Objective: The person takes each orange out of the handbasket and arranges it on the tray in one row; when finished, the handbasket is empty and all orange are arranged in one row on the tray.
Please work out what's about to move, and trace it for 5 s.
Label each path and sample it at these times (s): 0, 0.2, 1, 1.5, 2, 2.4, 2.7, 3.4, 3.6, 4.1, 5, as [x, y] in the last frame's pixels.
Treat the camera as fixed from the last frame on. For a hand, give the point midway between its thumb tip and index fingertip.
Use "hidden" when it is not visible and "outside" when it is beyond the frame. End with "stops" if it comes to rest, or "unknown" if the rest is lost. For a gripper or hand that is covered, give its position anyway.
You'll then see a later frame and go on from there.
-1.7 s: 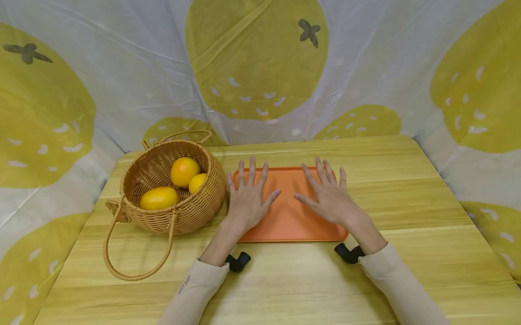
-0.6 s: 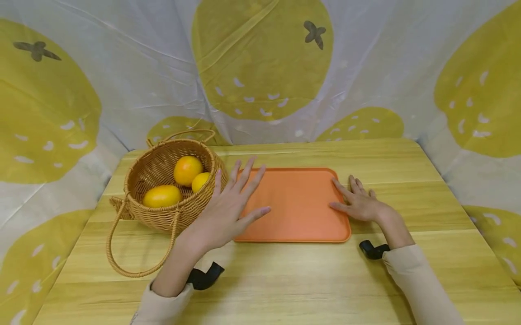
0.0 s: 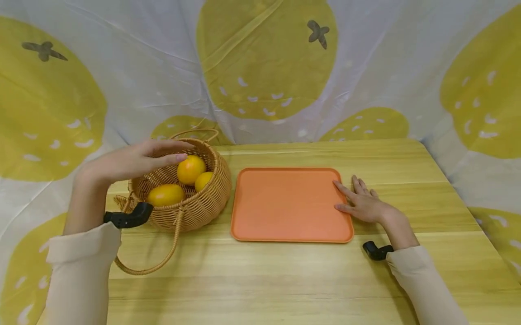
orange: [191, 170] [191, 170] [187, 175] [185, 176] [181, 180] [182, 180] [180, 181] [179, 167] [177, 157] [216, 146] [258, 170]
left hand: [183, 154] [185, 156] [186, 169] [185, 173] [181, 174] [186, 177] [183, 179] [185, 162] [182, 150] [218, 137] [257, 163]

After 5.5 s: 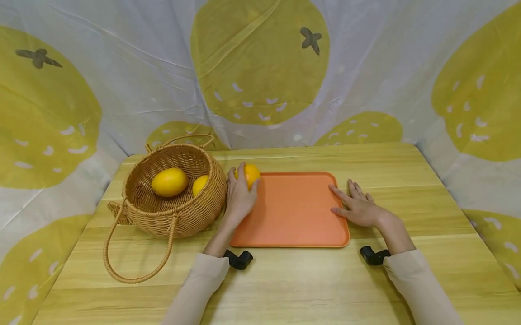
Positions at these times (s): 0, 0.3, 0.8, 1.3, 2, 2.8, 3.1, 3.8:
left hand: [246, 170] [245, 169] [246, 167] [246, 167] [245, 166] [247, 160] [225, 140] [179, 148]

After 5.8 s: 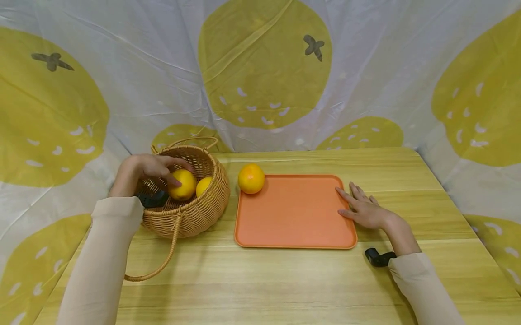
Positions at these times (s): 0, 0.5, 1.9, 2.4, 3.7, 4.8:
orange: [182, 184] [182, 185] [179, 183] [196, 160] [290, 180] [285, 181]
left hand: [181, 178] [183, 177] [183, 174] [201, 150] [287, 171] [282, 177]

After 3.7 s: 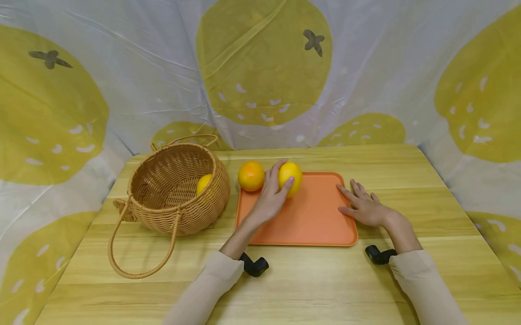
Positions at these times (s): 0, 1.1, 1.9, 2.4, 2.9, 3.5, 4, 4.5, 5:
orange: [289, 178] [285, 179] [281, 175] stops

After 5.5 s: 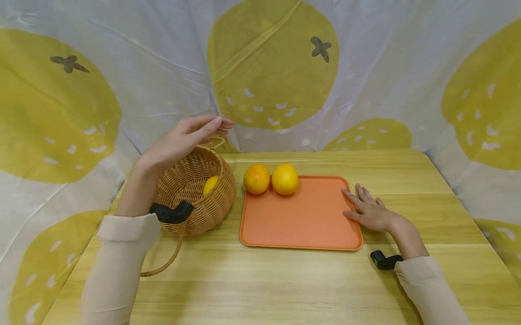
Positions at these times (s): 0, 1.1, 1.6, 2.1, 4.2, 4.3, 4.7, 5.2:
orange: [211, 186] [211, 186] [211, 186] [207, 188] [198, 187] [198, 187] [192, 179] [198, 154]
left hand: [221, 124] [200, 171] [205, 178] [205, 182] [198, 185] [198, 185] [194, 177] [199, 151]

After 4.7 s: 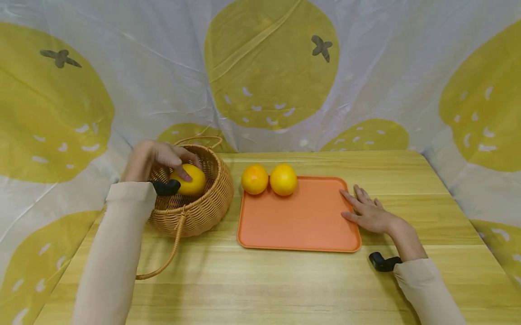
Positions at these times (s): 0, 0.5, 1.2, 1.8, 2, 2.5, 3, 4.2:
orange: [189, 180] [196, 153] [253, 151] [321, 181] [324, 183] [324, 185] [322, 184] hidden
left hand: [191, 177] [196, 151] [253, 146] [319, 178] [323, 180] [322, 180] [318, 181] unknown

